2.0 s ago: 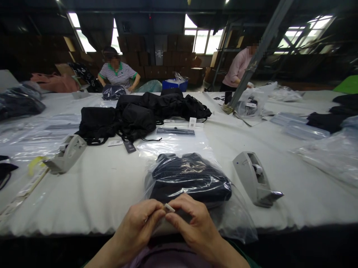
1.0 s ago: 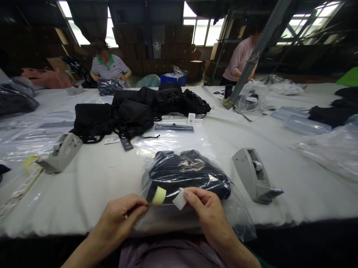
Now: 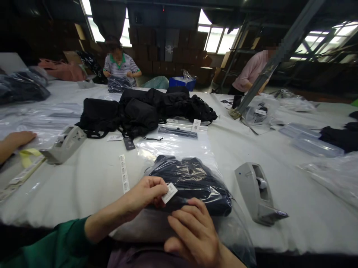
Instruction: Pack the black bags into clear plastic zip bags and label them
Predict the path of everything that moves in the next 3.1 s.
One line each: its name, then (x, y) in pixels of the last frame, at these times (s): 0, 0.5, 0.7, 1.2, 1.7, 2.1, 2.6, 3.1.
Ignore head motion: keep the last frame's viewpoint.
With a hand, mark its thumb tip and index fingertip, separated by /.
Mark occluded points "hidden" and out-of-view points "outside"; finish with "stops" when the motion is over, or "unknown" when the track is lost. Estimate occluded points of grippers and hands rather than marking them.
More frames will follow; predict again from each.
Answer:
black bag packed in clear plastic: (189, 188) (189, 188) (189, 188) (185, 189) (187, 178) (185, 178) (185, 180) (188, 183)
white barcode label: (169, 193) (184, 178) (186, 184) (207, 159) (197, 155) (196, 158) (190, 165) (191, 163)
left hand: (171, 189)/(167, 197) (176, 181)/(179, 190) (182, 193)/(186, 197) (180, 168)/(188, 163) (180, 184)/(191, 175) (178, 188)/(189, 176) (178, 188)/(190, 178) (184, 185)/(192, 168)
right hand: (171, 225)/(170, 216) (185, 195)/(180, 190) (190, 192)/(184, 196) (216, 158)/(214, 166) (200, 150)/(203, 160) (198, 154)/(202, 164) (192, 163)/(199, 168) (196, 165)/(198, 166)

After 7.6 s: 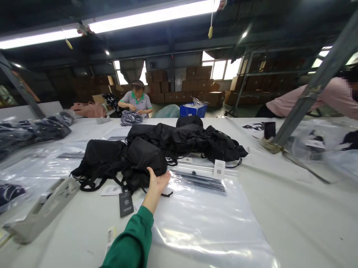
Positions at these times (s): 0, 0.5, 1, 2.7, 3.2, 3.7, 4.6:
black drawstring bag: (144, 162) (140, 153) outside hidden outside hidden hidden
left hand: (150, 167)/(164, 169) (145, 157)/(146, 157) outside (138, 254)/(139, 255) unknown

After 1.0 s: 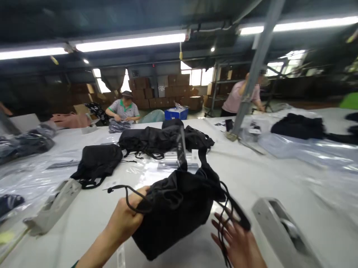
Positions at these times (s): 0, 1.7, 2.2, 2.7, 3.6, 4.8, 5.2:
black drawstring bag: (173, 208) (176, 263) (172, 263) outside outside outside outside
left hand: (145, 201)/(152, 201) (145, 193)/(146, 192) unknown
right hand: (248, 221)/(225, 208) (228, 223)/(218, 218) outside/(212, 250) (209, 235)/(207, 240) outside/(179, 261) outside/(183, 249) outside

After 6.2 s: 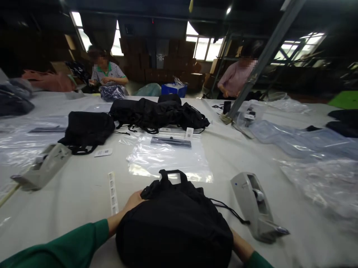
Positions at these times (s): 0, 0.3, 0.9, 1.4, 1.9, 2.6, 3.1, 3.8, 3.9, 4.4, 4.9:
black drawstring bag: (175, 226) (175, 212) (171, 206) (172, 205) (173, 213) (173, 209) (171, 204) (172, 171) stops
left hand: (155, 200)/(154, 194) (158, 181)/(158, 180) (152, 182)/(150, 184) (169, 192)/(172, 193) (172, 189)/(174, 190) (168, 191)/(168, 196) (172, 175)/(170, 179) (165, 175)/(164, 179) (165, 166)/(164, 163) (165, 160)/(166, 161) (166, 159)/(161, 157)
right hand: (207, 212)/(211, 223) (198, 181)/(193, 177) (184, 175)/(185, 170) (179, 172)/(176, 177) (178, 191)/(181, 185) (179, 195)/(179, 196) (184, 171)/(185, 179) (187, 171)/(185, 174) (186, 167)/(185, 167) (186, 158)/(185, 164) (179, 162)/(178, 162)

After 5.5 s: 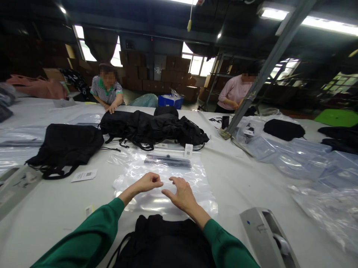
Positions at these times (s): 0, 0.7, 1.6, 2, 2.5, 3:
clear plastic zip bag: (166, 181) (165, 183) (170, 183) (167, 190) (163, 201) (168, 218)
left hand: (164, 183)/(158, 186) (160, 184)/(156, 183) (129, 183)/(124, 185) (132, 205)/(128, 205) (129, 240)/(124, 242) (116, 232)/(114, 245)
right hand: (164, 191)/(169, 180) (180, 182)/(180, 185) (213, 196)/(222, 207) (211, 210)/(216, 212) (214, 260)/(214, 267) outside

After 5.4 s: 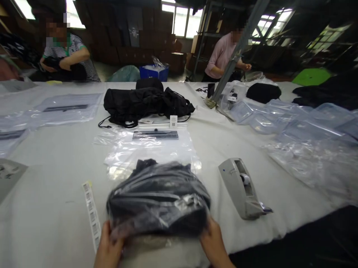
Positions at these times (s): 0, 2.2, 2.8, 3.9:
black drawstring bag: (159, 199) (157, 191) (153, 182) (153, 196)
clear plastic zip bag: (159, 201) (157, 206) (154, 208) (151, 241)
left hand: (124, 226)/(119, 219) (196, 241)/(200, 221) (122, 215)/(108, 193) outside

